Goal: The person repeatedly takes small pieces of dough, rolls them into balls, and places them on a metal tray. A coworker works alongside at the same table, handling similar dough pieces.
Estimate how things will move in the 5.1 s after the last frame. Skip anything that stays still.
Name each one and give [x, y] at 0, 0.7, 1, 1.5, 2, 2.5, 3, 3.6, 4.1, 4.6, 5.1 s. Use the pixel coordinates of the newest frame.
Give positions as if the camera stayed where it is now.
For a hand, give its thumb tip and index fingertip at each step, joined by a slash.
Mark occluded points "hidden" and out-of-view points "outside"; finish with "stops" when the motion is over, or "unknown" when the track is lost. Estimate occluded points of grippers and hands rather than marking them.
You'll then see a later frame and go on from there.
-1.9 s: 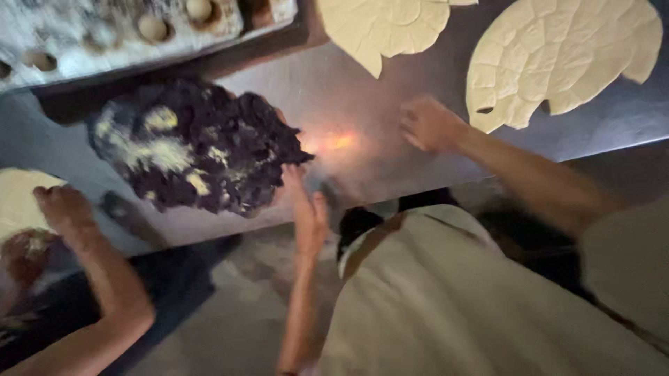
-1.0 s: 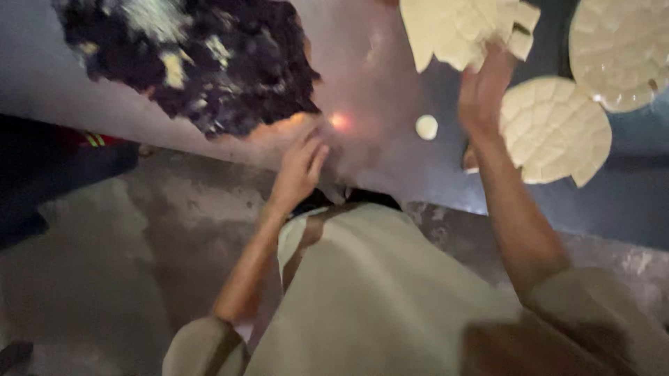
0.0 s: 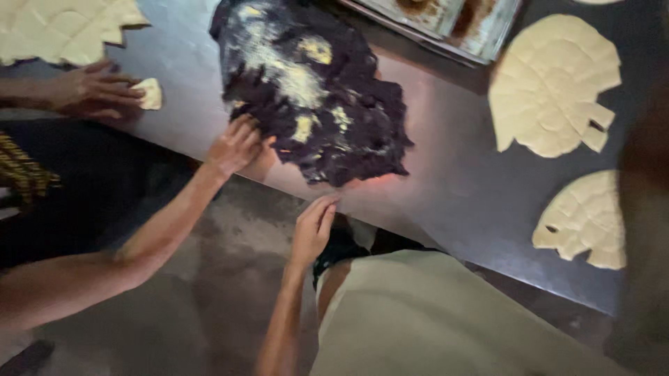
small pale dough piece: [594, 138] [594, 138] [563, 166] [403, 208] [323, 229] [346, 201] [434, 173] [507, 200] [487, 206] [471, 209] [483, 201]
small lump of purple filling: hidden hidden hidden hidden hidden hidden [506, 167] [506, 204] hidden hidden hidden
left hand: [331, 207]/[335, 198] [380, 193]/[388, 183] [478, 213]/[480, 207] [396, 190]/[403, 184] [303, 199]/[321, 221] [336, 199]/[345, 194] [425, 171]/[429, 165] [503, 210]/[507, 187] [479, 210]/[485, 199] [467, 211]/[473, 201] [473, 207]/[479, 197]
right hand: [450, 42]/[457, 8] [583, 154]/[590, 154] [553, 148]/[562, 156] [440, 184]/[441, 175] [395, 165]/[394, 157] [395, 170]/[391, 153] [500, 208]/[505, 171] [514, 204]/[509, 197] [490, 221]/[489, 208] [472, 217]/[475, 206] [480, 208]/[483, 199]

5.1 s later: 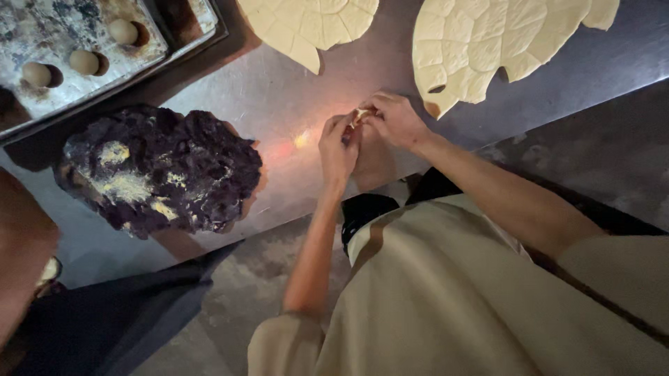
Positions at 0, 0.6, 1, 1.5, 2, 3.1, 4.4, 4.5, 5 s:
small pale dough piece: [361, 115] [354, 115] [345, 110] [381, 104] [380, 97] [367, 98] [362, 90] [361, 90] hidden
small pale dough piece: [309, 60] [309, 60] [309, 60] [307, 142] [305, 204] [317, 217] [270, 239] [266, 239] [286, 256]
left hand: [356, 128]/[352, 116] [350, 120]/[349, 107] [348, 121]/[341, 95] [312, 12]/[289, 29] [309, 208]/[296, 211] [320, 218]/[311, 226] [271, 243]/[256, 229] [270, 241]/[256, 223] [286, 258]/[278, 257]
right hand: [368, 120]/[364, 110] [369, 118]/[356, 106] [357, 120]/[350, 107] [386, 102]/[385, 100] [394, 101]/[384, 91] [380, 91]/[367, 83] [371, 127]/[365, 109] [366, 97]/[375, 90] [360, 109]/[348, 94]

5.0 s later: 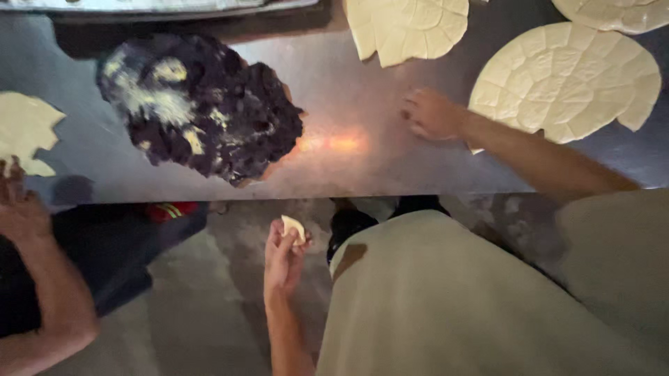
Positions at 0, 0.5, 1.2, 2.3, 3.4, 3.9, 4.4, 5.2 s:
small pale dough piece: [294, 230] [273, 197] [289, 211] [257, 212] [265, 213] [257, 205] [261, 193] [388, 112]
small lump of purple filling: hidden hidden hidden hidden hidden [280, 65] [286, 75] [385, 118]
left hand: [293, 232]/[285, 229] [263, 189]/[268, 186] [274, 202]/[281, 198] [244, 206]/[251, 204] [258, 213]/[261, 201] [241, 179]/[255, 197] [244, 171]/[261, 183] [384, 127]/[379, 101]
right hand: [408, 125]/[402, 107] [412, 83]/[421, 74] [390, 33]/outside unknown

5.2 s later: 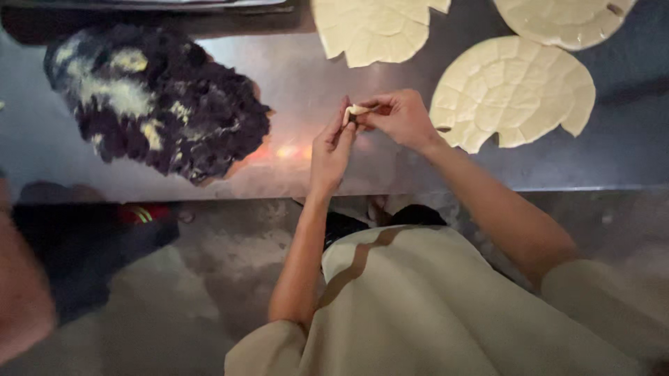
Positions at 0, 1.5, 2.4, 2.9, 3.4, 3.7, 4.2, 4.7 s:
small pale dough piece: [355, 112] [361, 130] [354, 129] [373, 120] [379, 126] [362, 121] [362, 121] [368, 121]
left hand: [351, 127]/[346, 102] [358, 143]/[355, 121] [350, 127]/[356, 114] [371, 123]/[375, 107] [367, 119]/[380, 117] [353, 115]/[367, 115] [348, 112]/[366, 106] [365, 123]/[370, 109]
right hand: [363, 114]/[355, 105] [365, 132]/[362, 126] [365, 131]/[363, 122] [384, 127]/[387, 113] [386, 130]/[386, 117] [392, 122]/[384, 101] [378, 129]/[370, 104] [381, 127]/[381, 120]

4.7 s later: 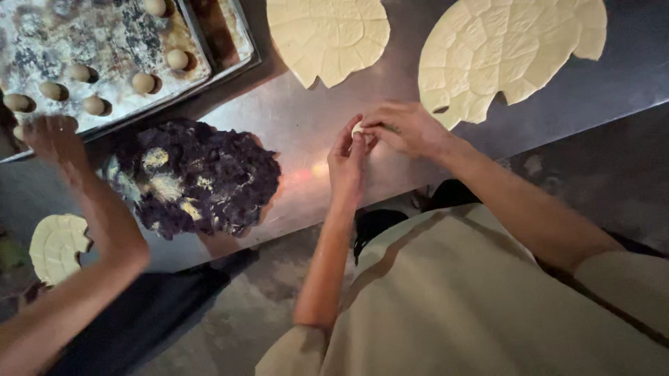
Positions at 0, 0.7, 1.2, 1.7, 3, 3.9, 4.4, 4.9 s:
small pale dough piece: [361, 131] [366, 145] [360, 145] [354, 137] hidden [361, 117] [364, 112] hidden
left hand: [358, 134]/[360, 117] [361, 147]/[364, 131] [355, 149]/[360, 132] [342, 144]/[355, 127] [269, 229]/[267, 217] [285, 238]/[284, 226] [251, 234]/[250, 221] [231, 276]/[230, 264]
right hand: [373, 133]/[371, 126] [375, 154]/[368, 141] [373, 158]/[364, 147] [366, 146]/[358, 133] [361, 124]/[362, 116] [321, 71]/[314, 34] [363, 108]/[355, 96] outside

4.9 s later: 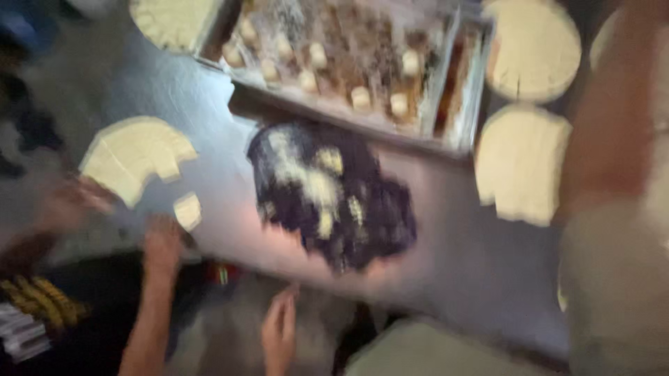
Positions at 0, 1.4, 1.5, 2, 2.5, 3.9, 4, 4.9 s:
small pale dough piece: hidden [443, 264] [417, 268] [359, 293] [349, 283] [374, 232] [400, 227] [490, 266]
small lump of purple filling: hidden hidden hidden hidden hidden [412, 229] [428, 211] [499, 274]
left hand: [289, 303]/[293, 291] [446, 250]/[451, 250] [427, 261]/[426, 260] [363, 288]/[362, 279] [352, 280]/[353, 271] [369, 221]/[372, 227] [395, 227]/[398, 218] [489, 270]/[491, 255]
right hand: [482, 21]/[497, 10] [481, 235]/[481, 227] [454, 231]/[451, 220] [403, 201]/[403, 192] [390, 217]/[391, 207] [417, 230]/[407, 220] [438, 231]/[429, 206] [508, 279]/[506, 270]

